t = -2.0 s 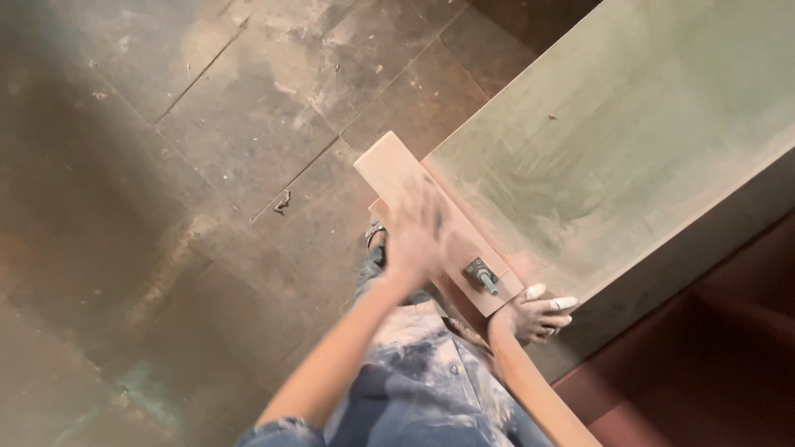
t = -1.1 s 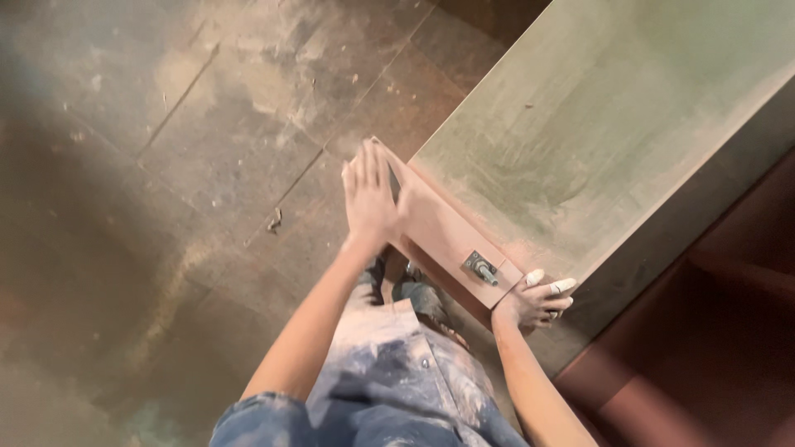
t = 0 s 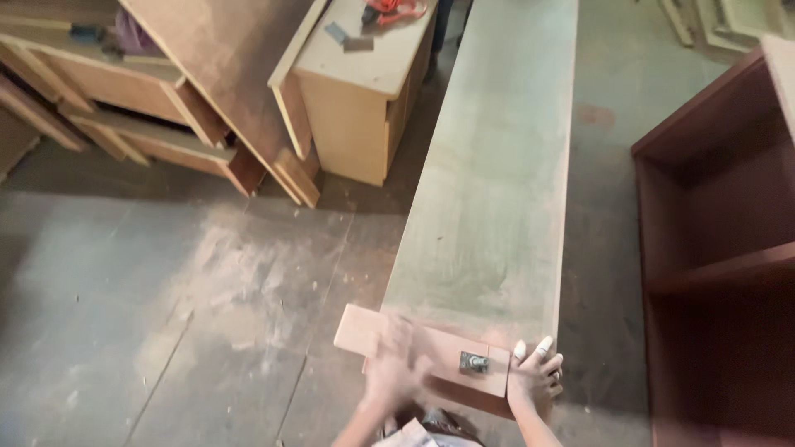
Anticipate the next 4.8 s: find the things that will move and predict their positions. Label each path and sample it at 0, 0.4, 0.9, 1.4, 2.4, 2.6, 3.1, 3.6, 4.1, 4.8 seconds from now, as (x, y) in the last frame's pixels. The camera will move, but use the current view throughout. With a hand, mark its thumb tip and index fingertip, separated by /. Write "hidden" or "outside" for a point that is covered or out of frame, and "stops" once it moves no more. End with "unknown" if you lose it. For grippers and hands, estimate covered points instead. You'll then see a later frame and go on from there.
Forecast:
small grey sandpaper piece: hidden hidden (435, 330) (452, 332) hidden hidden hidden hidden hidden (415, 363)
left hand: (427, 363)/(402, 323) (431, 392)/(418, 328) (443, 397)/(429, 325) (464, 387)/(445, 326) (458, 372)/(460, 338) (401, 332)/(395, 302) (449, 401)/(473, 336) (414, 354)/(421, 319) (396, 385)/(398, 347) (407, 406)/(413, 367)
right hand: (519, 341)/(553, 335) (513, 335)/(547, 331) (515, 329)/(550, 325) (518, 331)/(553, 326) (520, 357)/(555, 358) (524, 358)/(560, 360) (522, 354)/(557, 354) (522, 363)/(557, 365) (518, 363)/(552, 367) (513, 367)/(548, 369)

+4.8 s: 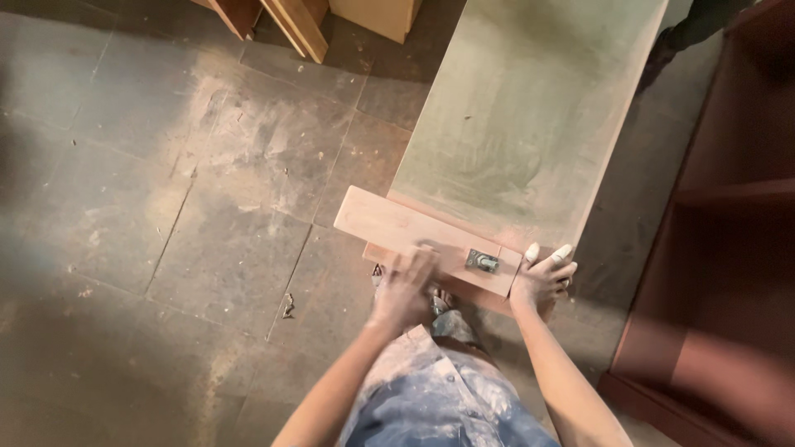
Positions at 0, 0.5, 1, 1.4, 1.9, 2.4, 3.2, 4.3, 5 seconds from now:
small grey sandpaper piece: (425, 247) (447, 242) hidden hidden hidden hidden hidden (572, 255) (510, 262)
left hand: (418, 286)/(423, 250) (479, 271)/(454, 245) (509, 307)/(513, 261) (472, 315)/(483, 285) (453, 282)/(454, 258) (479, 296)/(485, 283) (497, 304)/(506, 288) (528, 270)/(525, 256) (410, 210)/(384, 194)
right hand: (532, 244)/(571, 246) (542, 246)/(579, 236) (611, 299)/(616, 288) (568, 337)/(567, 329) (552, 337)/(553, 327) (556, 356)/(554, 345) (576, 360)/(574, 350) (581, 254)/(575, 248) (511, 265)/(516, 259)

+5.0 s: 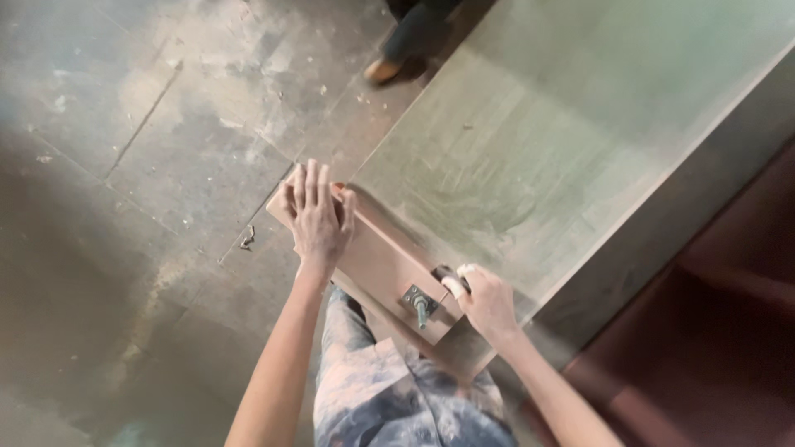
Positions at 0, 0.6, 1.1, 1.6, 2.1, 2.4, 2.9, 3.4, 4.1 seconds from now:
small grey sandpaper piece: (447, 277) (387, 233) (358, 191) (513, 188) (511, 224) (511, 247) (509, 287) (490, 332) (377, 216)
left hand: (349, 191)/(323, 165) (329, 193)/(302, 170) (328, 190)/(304, 173) (322, 178)/(302, 165) (331, 201)/(288, 184) (345, 201)/(328, 179) (423, 238)/(434, 188) (389, 197)/(367, 152) (339, 153)/(309, 125)
right hand: (447, 281)/(455, 275) (388, 236)/(396, 235) (371, 178)/(382, 179) (529, 165)/(539, 174) (560, 234)/(558, 251) (552, 260)/(552, 274) (518, 295)/(519, 300) (494, 332)/(497, 334) (387, 218)/(391, 229)

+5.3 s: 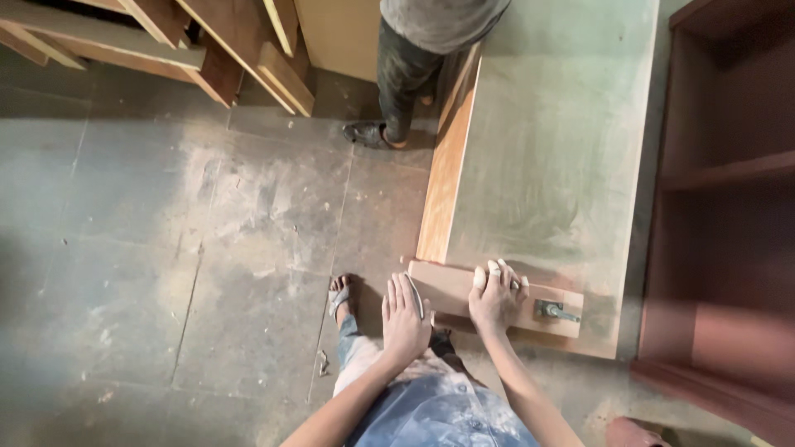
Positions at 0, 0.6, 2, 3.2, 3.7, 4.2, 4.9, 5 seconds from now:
small grey sandpaper piece: (415, 298) (419, 284) (391, 274) (548, 287) (555, 285) (566, 274) (575, 260) (578, 254)
left hand: (428, 298)/(401, 272) (426, 277)/(400, 253) (397, 279)/(390, 247) (536, 316)/(562, 283) (549, 306)/(566, 263) (564, 294)/(577, 253) (571, 273)/(581, 233) (572, 278)/(582, 234)
right hand: (481, 272)/(492, 265) (479, 274)/(493, 267) (543, 326)/(539, 314) (639, 317)/(629, 305) (630, 312)/(620, 300) (623, 314)/(614, 301) (615, 317)/(607, 305) (612, 313)/(605, 301)

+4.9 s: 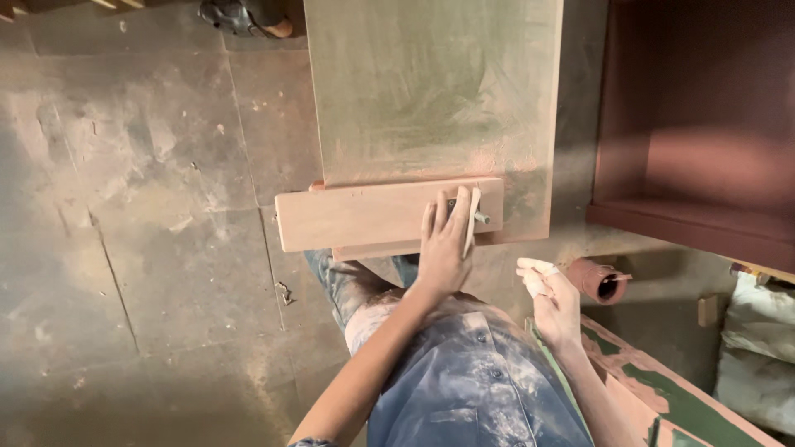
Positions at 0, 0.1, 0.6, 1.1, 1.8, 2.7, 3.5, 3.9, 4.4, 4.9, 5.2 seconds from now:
small grey sandpaper piece: (472, 221) (472, 215) (398, 229) (418, 244) (286, 153) (535, 279) (550, 289) (559, 295) hidden hidden hidden
left hand: (472, 236)/(472, 188) (471, 243)/(471, 191) (402, 252)/(394, 200) (420, 260)/(428, 249) (309, 176)/(293, 124) (508, 304)/(498, 222) (661, 413)/(667, 316) (630, 386)/(628, 294) (659, 435)/(707, 356) outside/(720, 437) outside/(714, 345)
right hand: (530, 274)/(523, 260) (528, 270)/(520, 256) (522, 254)/(514, 239) (501, 261)/(491, 245) (553, 190)/(547, 137) (595, 305)/(622, 256) outside outside outside outside/(717, 430) outside

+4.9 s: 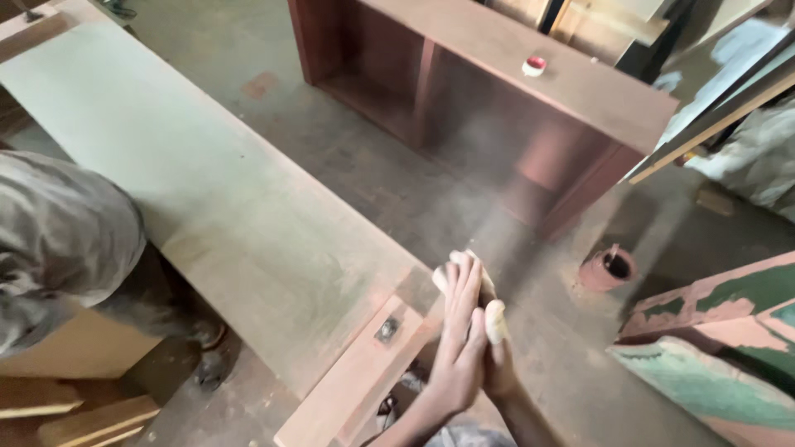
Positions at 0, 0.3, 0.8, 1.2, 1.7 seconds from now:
left hand: (470, 306)/(465, 273) (423, 282)/(402, 247) (466, 307)/(460, 260) (456, 281)/(445, 237) (546, 227)/(526, 181)
right hand: (499, 302)/(479, 272) (536, 272)/(519, 250) (484, 310)/(499, 264) (530, 293)/(530, 257) (569, 233)/(576, 182)

